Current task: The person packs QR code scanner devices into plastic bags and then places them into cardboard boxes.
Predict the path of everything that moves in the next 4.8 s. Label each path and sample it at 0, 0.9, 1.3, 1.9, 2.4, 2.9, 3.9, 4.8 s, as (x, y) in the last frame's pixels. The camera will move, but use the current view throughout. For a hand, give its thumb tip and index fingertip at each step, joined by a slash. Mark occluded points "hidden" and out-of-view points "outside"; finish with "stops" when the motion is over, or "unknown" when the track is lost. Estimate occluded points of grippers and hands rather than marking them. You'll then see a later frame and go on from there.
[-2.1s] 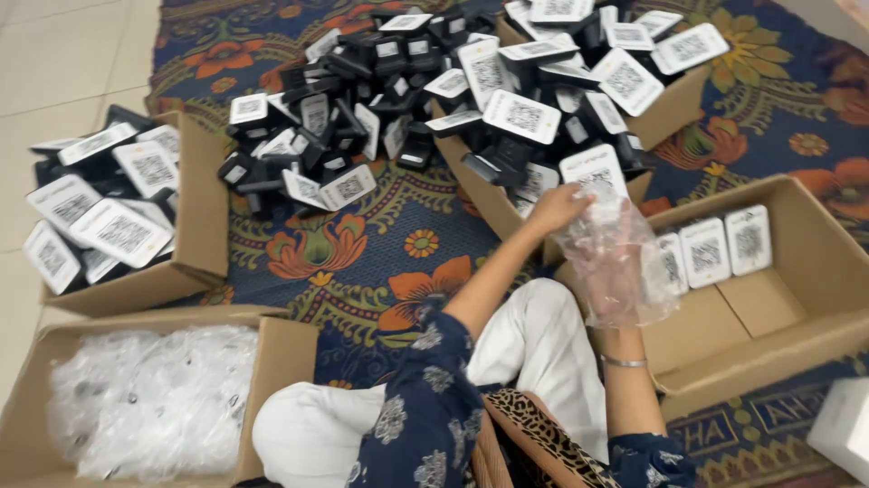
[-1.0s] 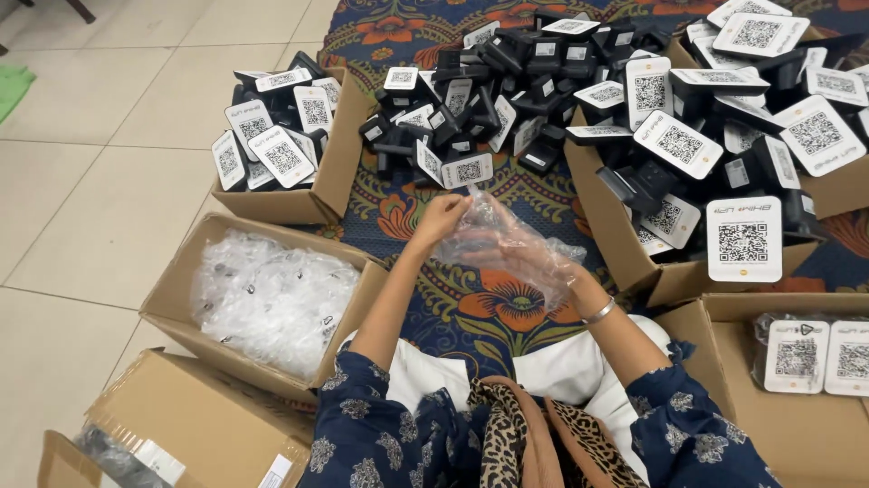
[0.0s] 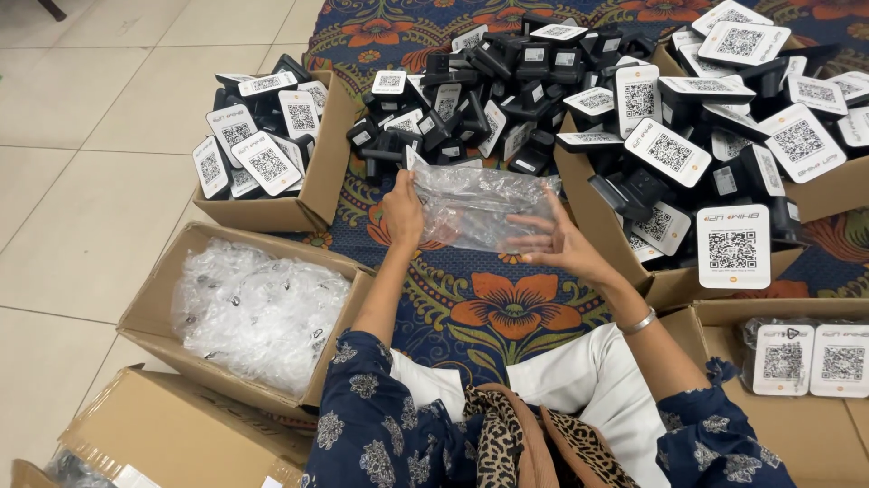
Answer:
clear plastic bag: (482, 207) (501, 217) (582, 236) (613, 238) (513, 210) (457, 235) (475, 233) (484, 284)
black and white QR code device: (733, 247) (733, 247) (733, 247) (677, 230) (611, 182) (478, 190) (465, 229) (483, 293)
left hand: (411, 174)/(412, 177) (558, 210)/(536, 194) (581, 213)/(578, 208) (587, 214)/(596, 211) (473, 202)/(482, 184) (421, 183)/(437, 159) (494, 243)/(506, 205) (484, 260)/(463, 232)
right hand: (538, 239)/(542, 183) (527, 255)/(548, 187) (639, 236)/(648, 214) (676, 258)/(681, 257) (646, 212)/(631, 200) (521, 191)/(507, 186) (502, 227)/(501, 226) (488, 259)/(484, 257)

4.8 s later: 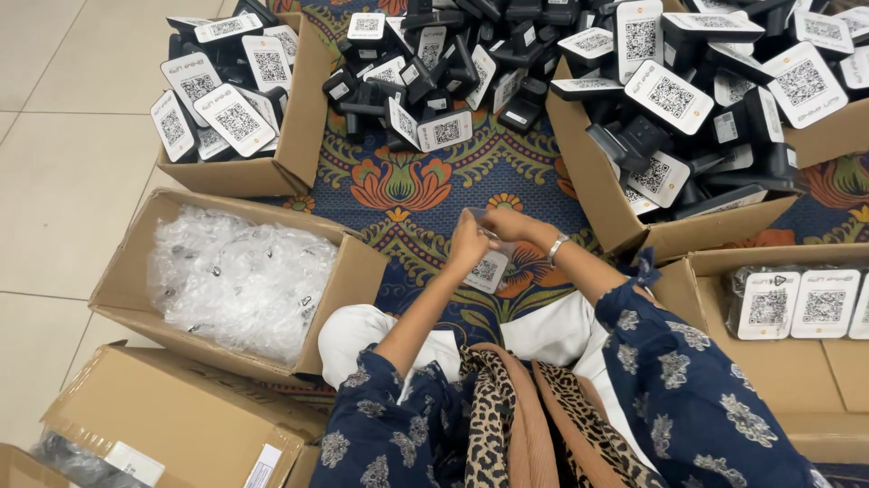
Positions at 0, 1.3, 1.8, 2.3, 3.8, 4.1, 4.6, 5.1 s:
clear plastic bag: (487, 260) (485, 227) (487, 245) (480, 253) (417, 152) (555, 178) (734, 289) (655, 322)
black and white QR code device: (486, 270) (485, 253) (487, 264) (480, 265) (416, 159) (552, 184) (740, 298) (657, 324)
left hand: (487, 235)/(464, 205) (428, 193)/(415, 165) (458, 223)/(466, 220) (465, 226)/(454, 214) (397, 183)/(382, 167) (512, 208)/(497, 185) (668, 303)/(664, 267) (658, 310)/(649, 309)
right hand: (489, 233)/(485, 231) (542, 190)/(547, 174) (515, 231)/(507, 225) (487, 233)/(482, 219) (429, 177)/(428, 156) (547, 206)/(543, 181) (718, 321)/(726, 292) (645, 335)/(665, 328)

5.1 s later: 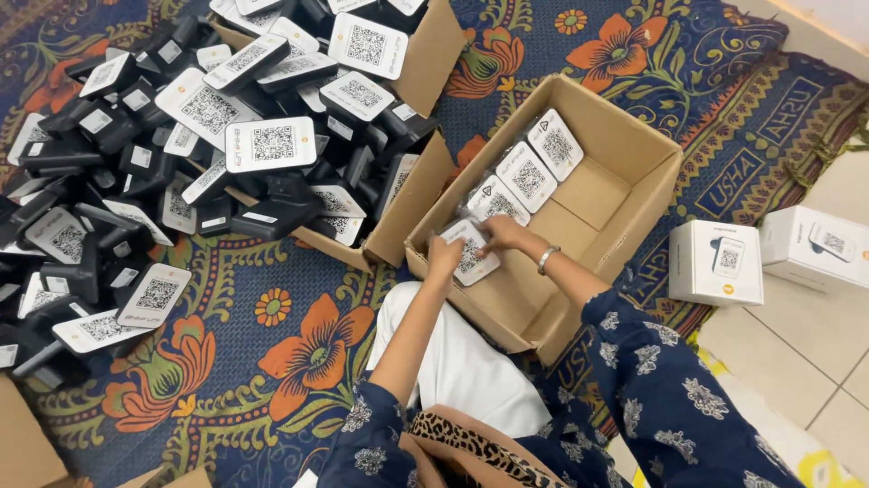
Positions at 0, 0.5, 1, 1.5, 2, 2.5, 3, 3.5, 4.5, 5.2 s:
clear plastic bag: (467, 251) (471, 227) (618, 330) (618, 330) (618, 330) (618, 330) (618, 330) (618, 330) hidden hidden
black and white QR code device: (468, 252) (472, 229) (618, 330) (618, 330) (618, 330) (618, 330) (618, 330) (618, 330) hidden hidden
open cardboard box of bagged devices: (546, 214) (546, 214) (508, 207) (597, 198) (701, 358) (644, 404) (667, 413) (510, 367) stops
left hand: (465, 238)/(462, 240) (486, 226)/(465, 197) (542, 306)/(551, 267) (522, 300)/(555, 275) (532, 364)/(574, 374) (529, 361)/(533, 365) (539, 385)/(542, 388) (435, 310)/(432, 283) outside outside
right hand: (481, 256)/(489, 237) (512, 161)/(505, 132) (587, 113)/(592, 95) (769, 148)/(770, 139) outside (709, 407)/(771, 394) (695, 326)/(707, 294) (461, 251)/(450, 234) outside outside

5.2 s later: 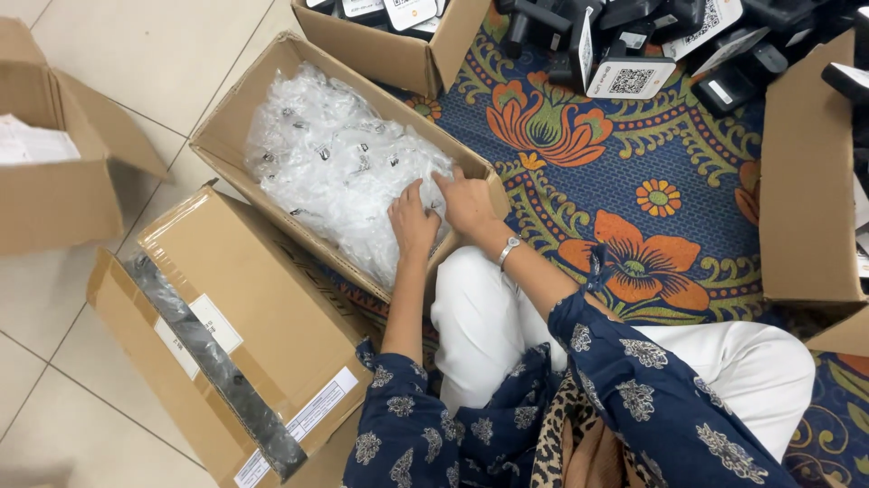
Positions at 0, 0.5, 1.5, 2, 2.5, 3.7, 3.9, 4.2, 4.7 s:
clear plastic bag with recycling mark: hidden (428, 185) (552, 130) (711, 224) (744, 217) (677, 161) (701, 220) (704, 235) (747, 270)
left hand: (427, 211)/(419, 180) (434, 212)/(414, 164) (471, 145)/(459, 133) (655, 166)/(659, 172) (664, 176)/(674, 128) (624, 185)/(575, 162) (658, 208)/(611, 185) (686, 243)/(684, 224) (703, 230)/(710, 220)
right hand: (448, 200)/(437, 168) (439, 208)/(448, 185) (612, 157)/(604, 149) (781, 223)/(761, 220) (864, 218)/(834, 207) (738, 250)/(776, 225) (663, 252)/(736, 214) (714, 246)/(737, 215) (782, 245)/(792, 223)

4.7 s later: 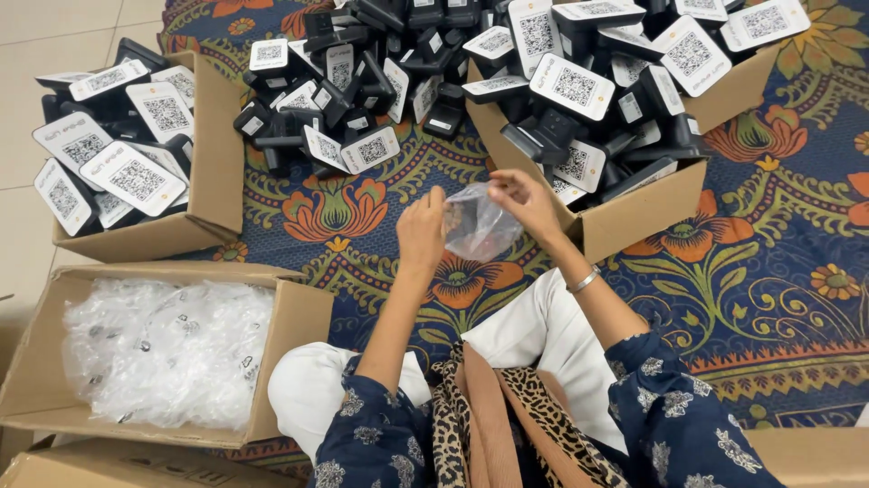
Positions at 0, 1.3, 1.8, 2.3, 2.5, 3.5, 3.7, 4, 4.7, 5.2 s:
clear plastic bag with recycling mark: (479, 222) (450, 223) (414, 211) (448, 224) (444, 232) (429, 249) (429, 249) (429, 249) (435, 267) (444, 269)
black and white QR code device: (543, 137) (479, 172) (456, 205) (432, 222) (429, 233) (428, 275) (428, 275) (428, 275) (433, 284) (443, 277)
left hand: (443, 210)/(439, 201) (415, 194)/(423, 169) (417, 229)/(434, 185) (458, 244)/(474, 201) (453, 247)/(464, 206) (387, 221)/(385, 219) (371, 213)/(374, 196) (393, 235)/(373, 210) (426, 245)/(427, 242) (453, 250)/(442, 229)
right hand: (491, 194)/(493, 176) (524, 165)/(502, 167) (486, 203)/(477, 204) (458, 220)/(456, 222) (452, 220)/(448, 221) (468, 231)/(463, 227) (472, 209)/(470, 202) (474, 209)/(477, 191) (439, 240)/(434, 223) (448, 245)/(442, 237)

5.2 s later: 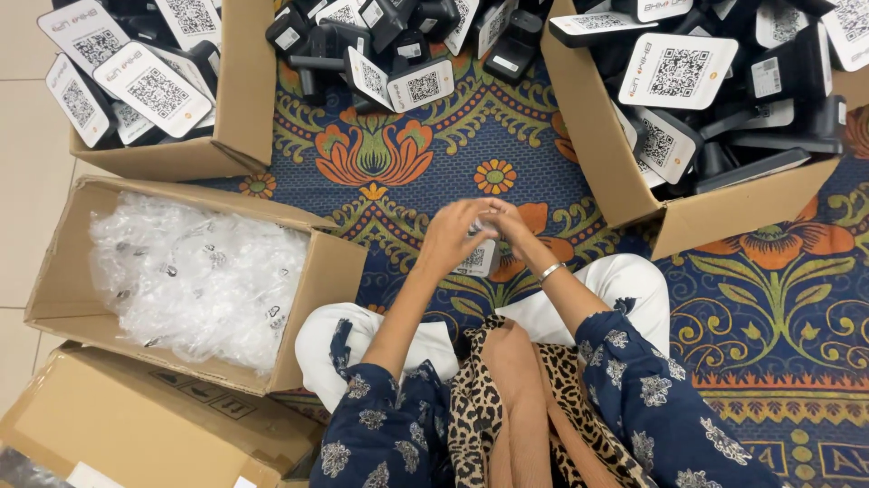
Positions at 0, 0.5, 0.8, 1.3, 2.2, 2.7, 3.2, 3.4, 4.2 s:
open cardboard box of bagged devices: hidden hidden hidden hidden hidden outside outside outside (811, 385)
clear plastic bag with recycling mark: (477, 247) (475, 246) (471, 230) (503, 179) (548, 229) (534, 212) (508, 194) (523, 191) outside
black and white QR code device: (474, 255) (472, 252) (468, 230) (503, 184) (551, 234) (536, 214) (507, 197) (522, 194) outside
left hand: (490, 230)/(480, 204) (484, 231)/(469, 220) (459, 204)/(446, 205) (459, 198)/(461, 192) (529, 214)/(485, 165) (500, 196)/(496, 164) (465, 188)/(482, 170) (478, 187)/(491, 168) (795, 281)/(772, 209)
right hand: (480, 216)/(474, 205) (492, 216)/(486, 216) (494, 219)/(493, 222) (496, 200)/(493, 186) (544, 254)/(551, 218) (534, 237)/(535, 208) (515, 226)/(529, 193) (530, 226)/(546, 188) (845, 285)/outside

